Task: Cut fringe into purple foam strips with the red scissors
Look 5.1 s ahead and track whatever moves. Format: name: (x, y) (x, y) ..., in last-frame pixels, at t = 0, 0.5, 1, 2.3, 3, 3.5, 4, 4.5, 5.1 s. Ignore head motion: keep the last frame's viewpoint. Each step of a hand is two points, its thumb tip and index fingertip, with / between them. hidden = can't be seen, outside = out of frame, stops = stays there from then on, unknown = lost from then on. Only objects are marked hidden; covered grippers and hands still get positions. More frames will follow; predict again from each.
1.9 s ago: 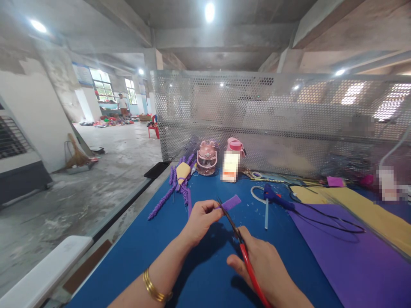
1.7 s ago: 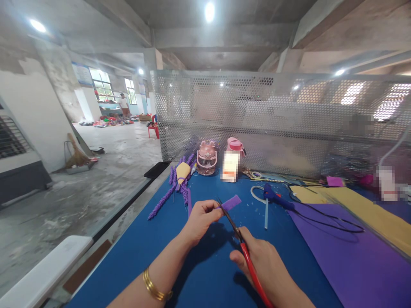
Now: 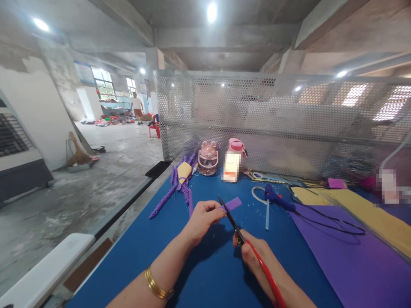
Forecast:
right hand: (243, 243)/(236, 253) (241, 241)/(236, 252) (243, 242)/(236, 252) (242, 237)/(235, 252) (242, 249)/(234, 248) (227, 256)/(235, 241) (231, 252)/(236, 241) (227, 254)/(237, 241) (232, 249)/(238, 241)

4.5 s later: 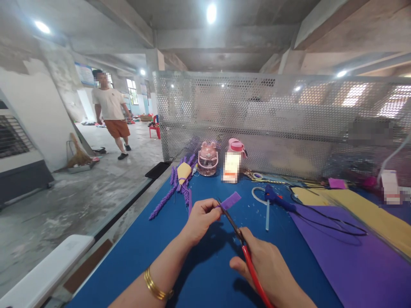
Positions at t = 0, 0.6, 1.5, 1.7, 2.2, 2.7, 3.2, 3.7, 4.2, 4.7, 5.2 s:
right hand: (227, 256)/(237, 243) (231, 250)/(237, 242) (230, 251)/(238, 243) (226, 254)/(238, 241) (232, 250)/(238, 244) (242, 245)/(237, 253) (243, 248)/(236, 253) (243, 243)/(237, 254) (242, 241)/(237, 254) (243, 241)/(236, 254) (240, 248)/(235, 252)

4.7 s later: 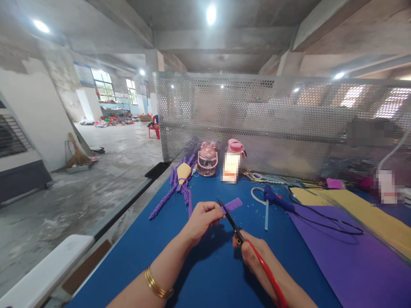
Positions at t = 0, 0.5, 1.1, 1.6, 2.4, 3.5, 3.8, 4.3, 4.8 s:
small purple foam strip: (232, 205) (232, 205) (232, 203) (232, 204) (232, 204) (228, 198) (230, 200) stops
right hand: (242, 240)/(236, 253) (240, 247)/(234, 251) (242, 241)/(236, 252) (242, 241)/(237, 254) (240, 244)/(236, 254) (233, 253)/(234, 245) (228, 256)/(236, 243) (229, 255)/(237, 242) (232, 247)/(236, 240)

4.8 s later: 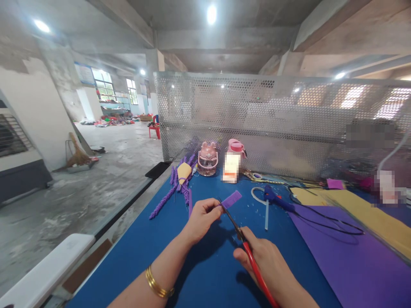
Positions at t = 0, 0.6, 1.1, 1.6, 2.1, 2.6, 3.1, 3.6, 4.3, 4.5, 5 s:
right hand: (232, 247)/(236, 240) (230, 248)/(238, 241) (232, 246)/(237, 240) (230, 247)/(239, 241) (228, 251)/(239, 241) (233, 245)/(238, 240) (227, 252)/(238, 241) (231, 246)/(238, 243) (245, 243)/(238, 250) (244, 248)/(237, 250) (242, 243)/(237, 252)

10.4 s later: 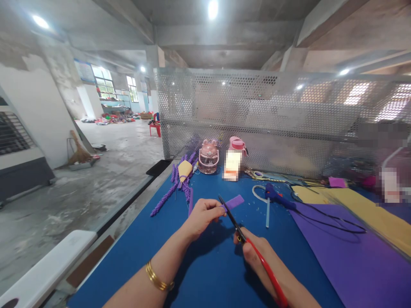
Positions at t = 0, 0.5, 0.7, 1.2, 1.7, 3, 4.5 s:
right hand: (242, 243)/(237, 250) (246, 239)/(237, 250) (247, 239)/(237, 251) (251, 244)/(238, 251) (251, 245)/(237, 249) (228, 251)/(235, 238) (233, 244)/(236, 237)

